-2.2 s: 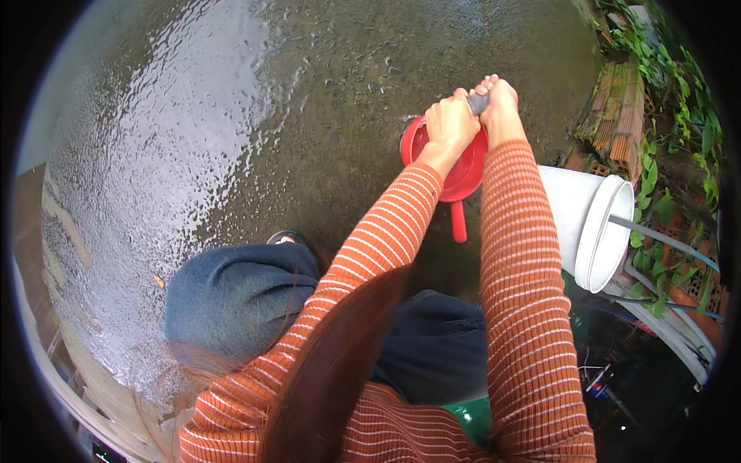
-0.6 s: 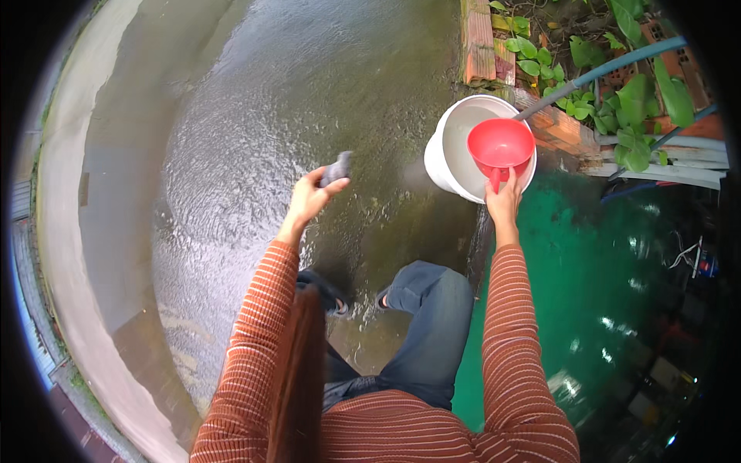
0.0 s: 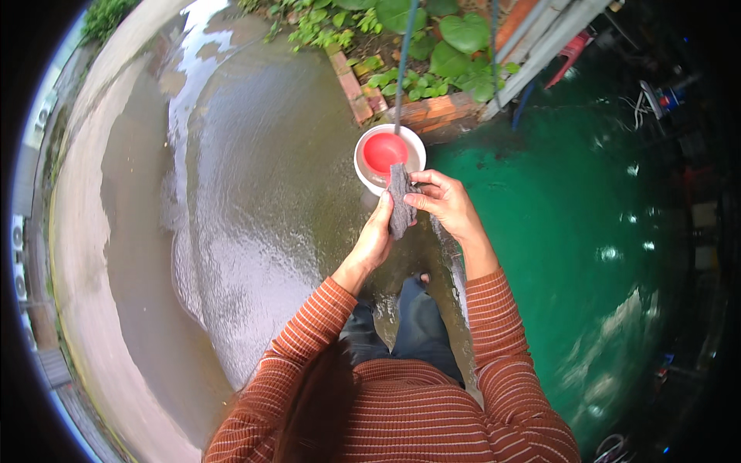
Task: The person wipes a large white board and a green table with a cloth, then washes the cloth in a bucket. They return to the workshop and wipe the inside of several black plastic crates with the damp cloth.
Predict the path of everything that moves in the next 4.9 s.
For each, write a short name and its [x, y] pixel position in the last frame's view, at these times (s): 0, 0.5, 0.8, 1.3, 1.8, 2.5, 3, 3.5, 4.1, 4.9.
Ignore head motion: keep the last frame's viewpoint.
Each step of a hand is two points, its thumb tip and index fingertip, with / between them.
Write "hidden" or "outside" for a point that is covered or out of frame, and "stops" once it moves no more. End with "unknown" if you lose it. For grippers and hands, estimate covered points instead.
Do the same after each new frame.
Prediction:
grey cloth: [399, 200] [526, 231] [620, 296] [611, 299] [644, 340] [511, 387] [662, 185] [664, 132] [651, 44] outside
left hand: [383, 192]/[406, 187] [452, 204]/[459, 197] [578, 270]/[584, 241] [636, 286]/[626, 281] [584, 207]/[583, 204] [489, 193]/[485, 190] [614, 160]/[614, 157] [659, 111]/[654, 108] [635, 18]/[628, 13] outside
right hand: [410, 188]/[410, 182] [613, 236]/[605, 236] [631, 266]/[625, 264] [610, 315]/[608, 300] [679, 338]/[673, 330] [536, 373]/[530, 376] [657, 197]/[655, 197] [675, 125]/[672, 120] [666, 53]/[662, 52] [609, 4]/[604, 4]

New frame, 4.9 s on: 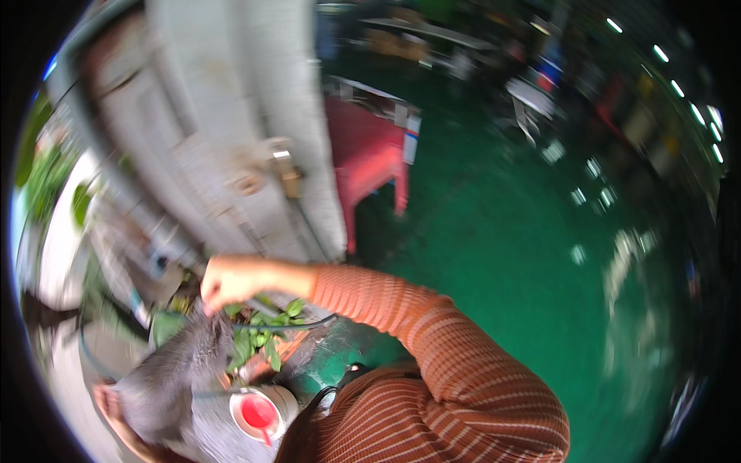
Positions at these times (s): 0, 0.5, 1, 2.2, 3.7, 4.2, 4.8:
grey cloth: [174, 376] hidden hidden [625, 291] [655, 174] [647, 163] [625, 171]
left hand: [100, 384]/[93, 369] [283, 393]/[281, 392] [333, 393]/[328, 394] [654, 141]/[654, 145] [653, 177]/[653, 179] [650, 162]/[648, 163] [625, 171]/[623, 171]
right hand: [210, 314]/[214, 308] [308, 315]/[302, 307] [459, 305]/[452, 304] [620, 286]/[618, 289] [659, 171]/[657, 172] [687, 154]/[691, 155] [670, 184]/[671, 185]

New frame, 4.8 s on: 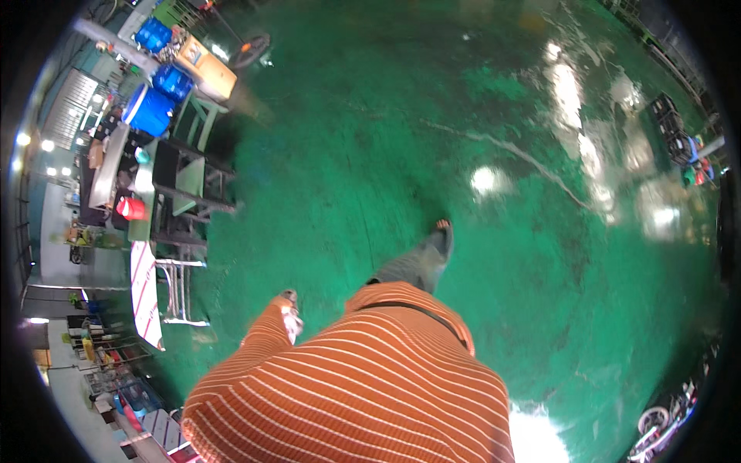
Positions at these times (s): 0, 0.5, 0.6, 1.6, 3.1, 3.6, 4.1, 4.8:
grey cloth: [291, 317] [462, 38] [481, 31] outside outside outside outside outside
left hand: [298, 300]/[297, 300] [454, 47]/[454, 46] [466, 37]/[464, 36] outside outside outside outside outside
right hand: [529, 292]/[545, 276] [563, 169]/[568, 168] [574, 153]/[578, 154] [609, 26]/[611, 28] outside outside outside outside

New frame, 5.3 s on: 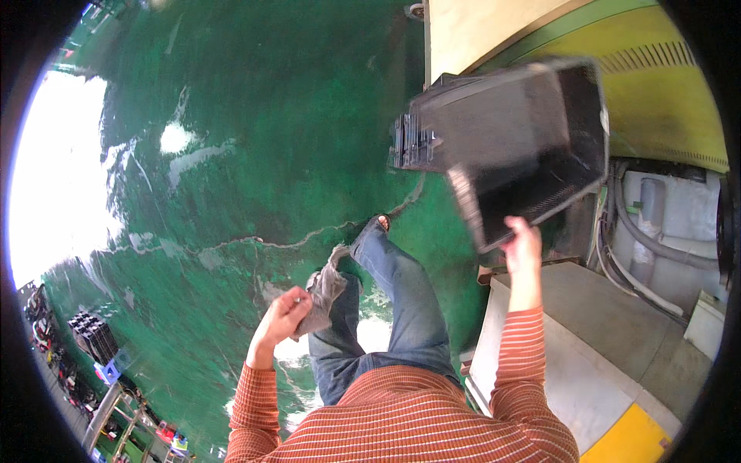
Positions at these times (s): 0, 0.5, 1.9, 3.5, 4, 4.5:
grey cloth: [322, 295] [326, 287] [357, 247] [309, 274] [308, 279] [317, 270]
black plastic crate: [515, 150] [327, 176] [351, 154] stops
black plastic crate: [446, 110] [446, 110] [461, 114] [297, 188] stops
printed white paper sheet: hidden [434, 161] [434, 161] [434, 161] [288, 210] [392, 112]
left hand: [309, 303]/[310, 308] [324, 285]/[324, 288] [358, 238]/[358, 235] [326, 290]/[324, 271] [325, 297]/[322, 278] [337, 288]/[335, 272]
right hand: [511, 216]/[508, 212] [361, 197]/[363, 195] [476, 157]/[478, 142] [289, 193]/[275, 193] [280, 193]/[274, 195] [377, 118]/[377, 105]

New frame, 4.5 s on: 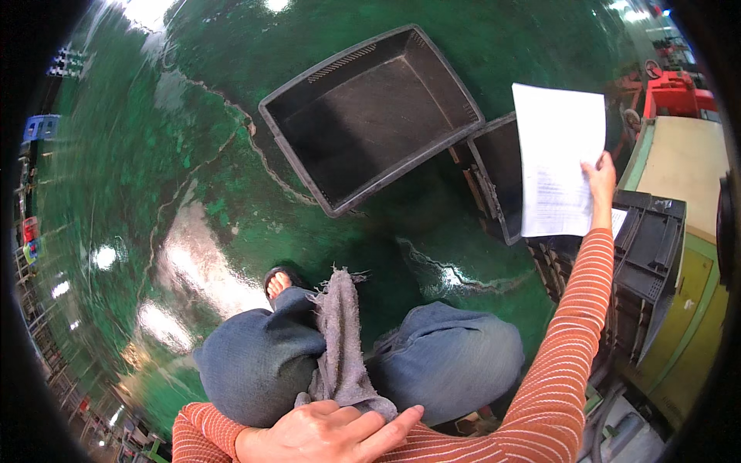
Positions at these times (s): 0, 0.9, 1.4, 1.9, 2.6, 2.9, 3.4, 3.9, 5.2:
grey cloth: [342, 353] outside [151, 297] [106, 138] [314, 186] [402, 162] [400, 141] [378, 192] [390, 142]
black plastic crate: [370, 118] [318, 124] [327, 118] [334, 161] [348, 169] [359, 175] [358, 177] [352, 177] [353, 170]
printed white paper sheet: [559, 160] [504, 166] stops
right hand: [571, 150]/[582, 138] [407, 114]/[383, 131] [374, 151]/[381, 126] [355, 241]/[355, 220] [281, 195]/[268, 165] [383, 157]/[392, 140] [400, 133]/[397, 125] [379, 205]/[371, 201] [382, 138]/[393, 126]

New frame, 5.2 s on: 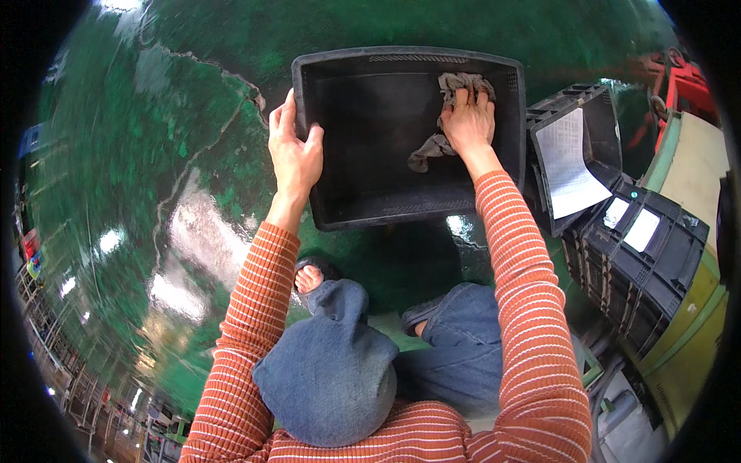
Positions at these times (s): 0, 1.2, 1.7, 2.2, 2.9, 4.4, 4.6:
grey cloth: [456, 113] [351, 163] [321, 141] [305, 111] [490, 81] [472, 102] [421, 91]
black plastic crate: [409, 137] [413, 135] [412, 132] [417, 121] [423, 133] stops
left hand: [313, 127]/[296, 90] [320, 117]/[300, 83] [301, 120]/[313, 109] [304, 118]/[312, 106] [332, 127]/[301, 97] [326, 123]/[306, 100] [328, 120]/[306, 92]
right hand: [449, 108]/[461, 96] [346, 180]/[347, 155] [291, 160]/[298, 152] [306, 112]/[313, 104] [508, 54]/[509, 49] [478, 112]/[475, 92] [403, 102]/[412, 88]

